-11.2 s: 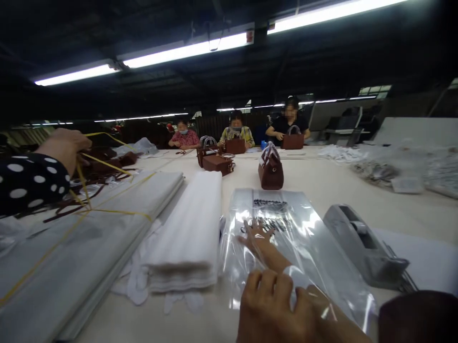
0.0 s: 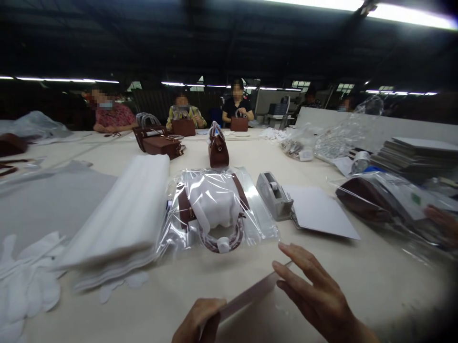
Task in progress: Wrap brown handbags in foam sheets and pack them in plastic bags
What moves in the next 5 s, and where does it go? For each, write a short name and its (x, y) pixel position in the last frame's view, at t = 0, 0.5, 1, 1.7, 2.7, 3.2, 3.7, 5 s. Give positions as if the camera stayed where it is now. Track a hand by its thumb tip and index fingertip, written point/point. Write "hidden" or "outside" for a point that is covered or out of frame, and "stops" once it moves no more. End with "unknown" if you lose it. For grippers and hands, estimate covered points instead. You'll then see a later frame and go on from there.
clear plastic bag: (209, 210) (209, 210) (209, 210) (209, 210) (209, 210) (209, 210) (209, 210) (210, 196)
white cardboard sheet: (250, 295) (243, 308) (238, 301) (239, 304) (242, 295) (280, 288) (310, 283) hidden
right hand: (284, 277)/(275, 266) (285, 284)/(273, 276) (275, 291)/(270, 276) (270, 294)/(261, 281) (269, 289)/(275, 294) unknown

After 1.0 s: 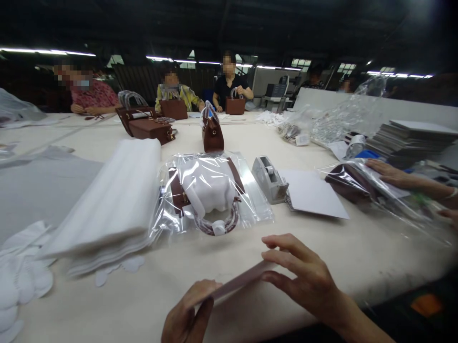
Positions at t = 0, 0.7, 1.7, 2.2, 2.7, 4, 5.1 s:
clear plastic bag: (204, 192) (204, 192) (204, 192) (204, 192) (204, 192) (203, 181) (205, 185)
white cardboard sheet: (233, 283) (233, 286) (237, 277) (275, 269) (302, 263) hidden (208, 170)
right hand: (270, 272)/(265, 259) (264, 275)/(256, 264) (264, 270)/(270, 275) unknown

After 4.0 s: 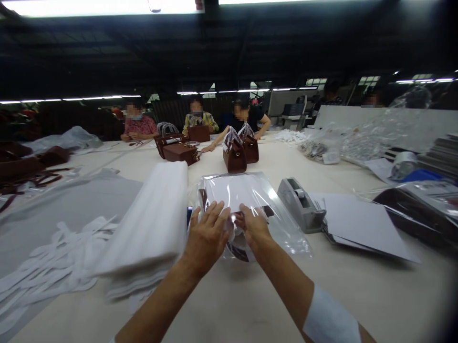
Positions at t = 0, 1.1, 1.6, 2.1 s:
white cardboard sheet with gray back: (361, 225) hidden outside outside
left hand: (225, 227)/(229, 216) (268, 274)/(276, 263) (354, 334)/(352, 330) (241, 258)/(246, 244)

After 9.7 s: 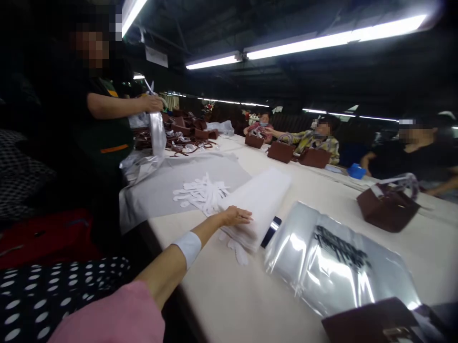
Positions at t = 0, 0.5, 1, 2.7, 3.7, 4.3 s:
white foam sheet: (259, 198) (313, 192) (400, 279) (411, 266) (424, 229) outside
left hand: (251, 222)/(250, 219) (297, 221)/(292, 221) outside (292, 270)/(284, 263) (428, 237)/(424, 229) outside

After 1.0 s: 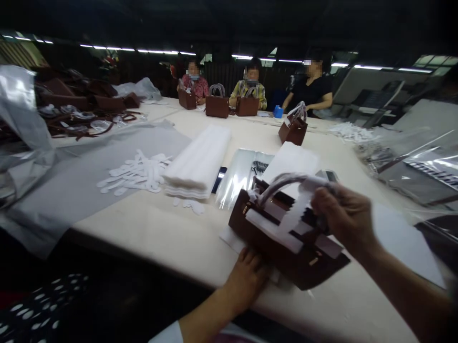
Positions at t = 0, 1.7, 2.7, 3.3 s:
brown handbag: (288, 238) (281, 201) (281, 201) (296, 241)
white foam sheet: (288, 171) (293, 162) (281, 127) (307, 164)
left hand: (269, 276)/(272, 268) (218, 195)/(215, 194) (279, 130)/(281, 127) (263, 208)/(279, 202)
right hand: (322, 195)/(322, 207) (312, 142)/(311, 139) (285, 129)/(283, 115) (317, 168)/(308, 169)

